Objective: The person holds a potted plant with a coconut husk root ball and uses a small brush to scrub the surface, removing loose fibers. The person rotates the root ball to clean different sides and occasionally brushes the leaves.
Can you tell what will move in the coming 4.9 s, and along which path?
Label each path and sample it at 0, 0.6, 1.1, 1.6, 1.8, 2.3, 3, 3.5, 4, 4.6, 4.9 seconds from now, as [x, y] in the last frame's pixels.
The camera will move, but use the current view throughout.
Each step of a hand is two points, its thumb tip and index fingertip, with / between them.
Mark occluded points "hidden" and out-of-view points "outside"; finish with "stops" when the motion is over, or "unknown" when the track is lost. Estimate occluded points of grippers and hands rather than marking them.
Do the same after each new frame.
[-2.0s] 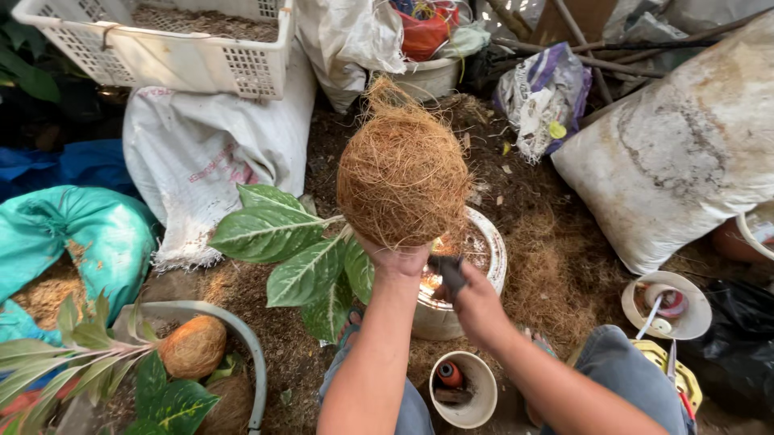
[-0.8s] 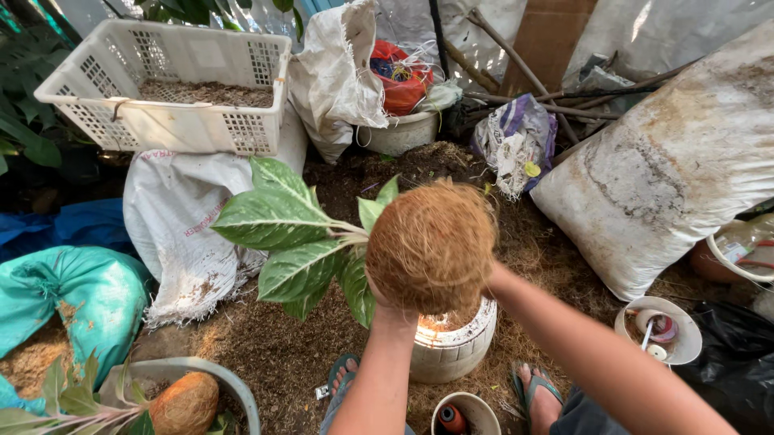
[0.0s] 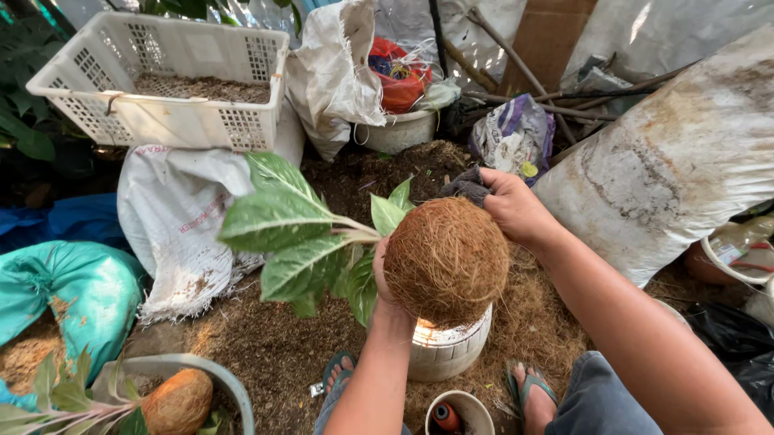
leafy plant with coconut fiber root ball: [438, 259] [483, 314] [462, 306] [432, 282] [443, 300] [431, 284] [434, 283] [464, 309] [453, 284] [462, 279] [460, 279]
small dark gray cloth: [466, 187] [522, 236] [525, 299] [528, 384] [483, 240] [494, 412] [488, 384] [505, 367] [529, 342] [472, 365] [519, 298]
left hand: [394, 234]/[415, 231] [442, 257]/[474, 265] [420, 250]/[449, 254] [393, 239]/[422, 240] [413, 247]/[437, 256] [393, 238]/[422, 239] [400, 238]/[426, 240] [429, 254]/[457, 255] [413, 241]/[444, 242] [418, 239]/[448, 237] [417, 239]/[444, 244]
right hand: [457, 194]/[448, 193] [517, 239]/[504, 233] [486, 262]/[472, 255] [533, 406]/[526, 397] [501, 255]/[483, 243] outside/[515, 413] [508, 404]/[495, 382] [476, 265]/[464, 252] [515, 357]/[506, 353] [480, 373]/[467, 360] [523, 309]/[493, 293]

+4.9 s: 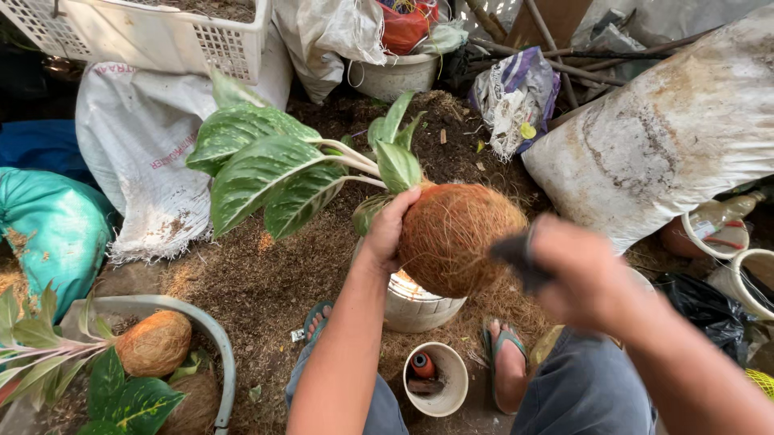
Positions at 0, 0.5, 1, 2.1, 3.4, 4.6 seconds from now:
leafy plant with coconut fiber root ball: [455, 234] [461, 228] [459, 235] [454, 240] [443, 252] [443, 228]
small dark gray cloth: [520, 257] [522, 214] [524, 177] hidden [478, 171] [454, 340]
right hand: [522, 269]/[495, 250] [450, 272]/[440, 262] [525, 188]/[517, 176] [487, 228]/[475, 218] [483, 184]/[471, 179] [461, 354]/[448, 340]

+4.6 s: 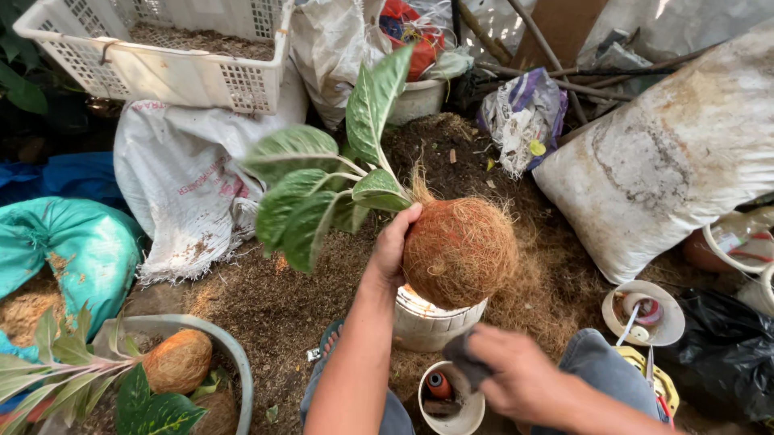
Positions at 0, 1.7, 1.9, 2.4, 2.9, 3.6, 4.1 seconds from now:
leafy plant with coconut fiber root ball: [452, 247] [544, 262] [520, 298] [480, 366] [485, 392] [480, 390] [452, 373]
small dark gray cloth: [467, 358] hidden hidden [537, 316] [520, 299] [496, 274] [541, 384]
left hand: [414, 207]/[441, 213] outside/[567, 327] [456, 275]/[447, 267] [442, 342]/[457, 314] [421, 355]/[461, 326] [412, 351]/[464, 332] [397, 335]/[443, 321]
right hand: [475, 372]/[462, 358] [556, 240]/[530, 233] [530, 258]/[506, 254] [541, 338]/[530, 300] [497, 291]/[470, 294] [489, 279]/[484, 282] [555, 403]/[536, 388]

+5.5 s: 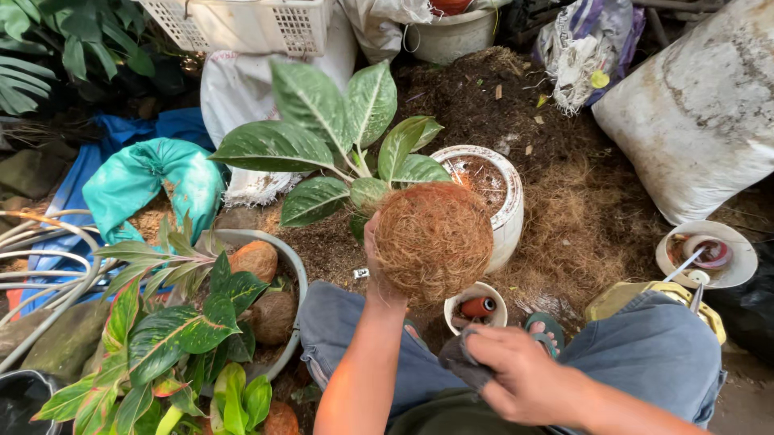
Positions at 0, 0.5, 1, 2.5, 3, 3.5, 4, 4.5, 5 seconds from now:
leafy plant with coconut fiber root ball: [427, 237] [442, 255] [428, 243] [445, 259] [429, 242] [450, 261] [429, 231] [436, 248] [436, 246]
small dark gray cloth: [466, 359] [465, 339] [465, 319] [468, 173] [458, 348] [462, 188] [487, 305] [479, 273] [472, 243]
left hand: [379, 212]/[407, 199] [391, 220]/[427, 210] [377, 219]/[407, 206] [391, 227]/[423, 223] [377, 224]/[405, 221] [390, 232]/[423, 225] [374, 223]/[392, 214] [376, 228]/[413, 218] [390, 236]/[397, 220]
right hand: [468, 371]/[464, 363] [456, 214]/[443, 206] [482, 338]/[472, 329] [470, 181]/[465, 181] [467, 354]/[463, 346] [461, 200]/[453, 200] [491, 315]/[466, 295] [447, 254]/[437, 233] [478, 258]/[464, 244]

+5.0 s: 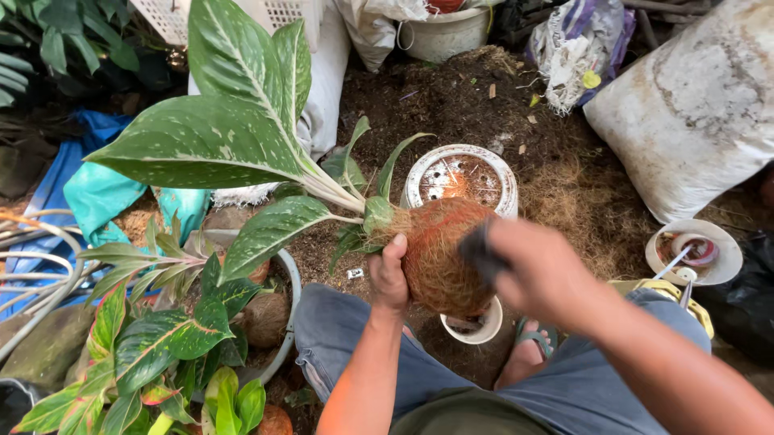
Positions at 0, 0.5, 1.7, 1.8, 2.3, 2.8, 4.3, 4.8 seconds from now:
leafy plant with coconut fiber root ball: [443, 253] [462, 274] [454, 271] [461, 279] [432, 250] [454, 273] [404, 239] [451, 280]
small dark gray cloth: [481, 251] [491, 208] [487, 211] [484, 206] [473, 345] [487, 219] [474, 382] [453, 211]
left hand: [396, 240]/[404, 225] [409, 243]/[437, 239] [418, 226]/[442, 231] [422, 231]/[448, 233] [382, 221]/[416, 217] [406, 236]/[437, 234] [354, 217]/[388, 211] [402, 240]/[430, 236]
right hand: [486, 267]/[473, 252] [495, 219]/[480, 213] [495, 230]/[483, 219] [481, 215]/[475, 214] [488, 362]/[475, 347] [476, 225]/[471, 219] [483, 398]/[469, 383] [450, 215]/[445, 217]

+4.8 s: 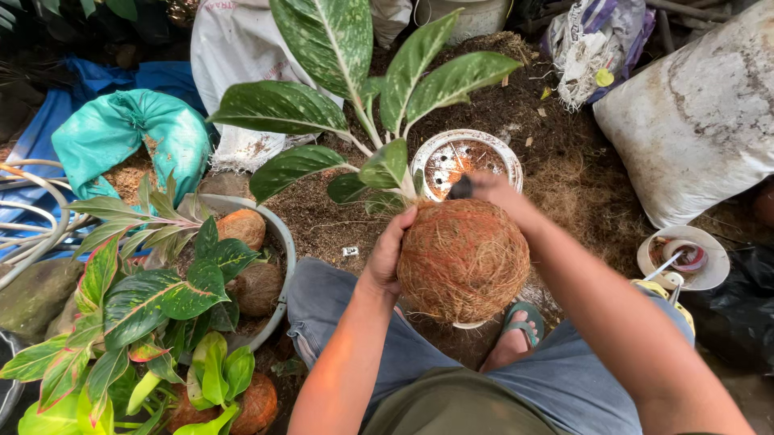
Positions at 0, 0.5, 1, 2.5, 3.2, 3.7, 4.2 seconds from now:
leafy plant with coconut fiber root ball: [457, 254] [431, 222] [459, 257] [456, 267] [458, 271] [443, 233] [465, 262]
small dark gray cloth: [461, 188] [472, 335] [468, 195] [493, 185] [503, 181] [481, 345] hidden
left hand: [411, 211]/[439, 210] [386, 185]/[414, 187] [413, 203]/[445, 207] [416, 212]/[446, 216] [420, 212]/[450, 215] [404, 192]/[431, 193] [425, 210]/[454, 215]
right hand: [458, 192]/[452, 194] [478, 344]/[478, 332] [462, 199]/[456, 195] [493, 196]/[479, 197] [500, 199]/[490, 197] [487, 352]/[475, 342] [468, 250]/[456, 238]

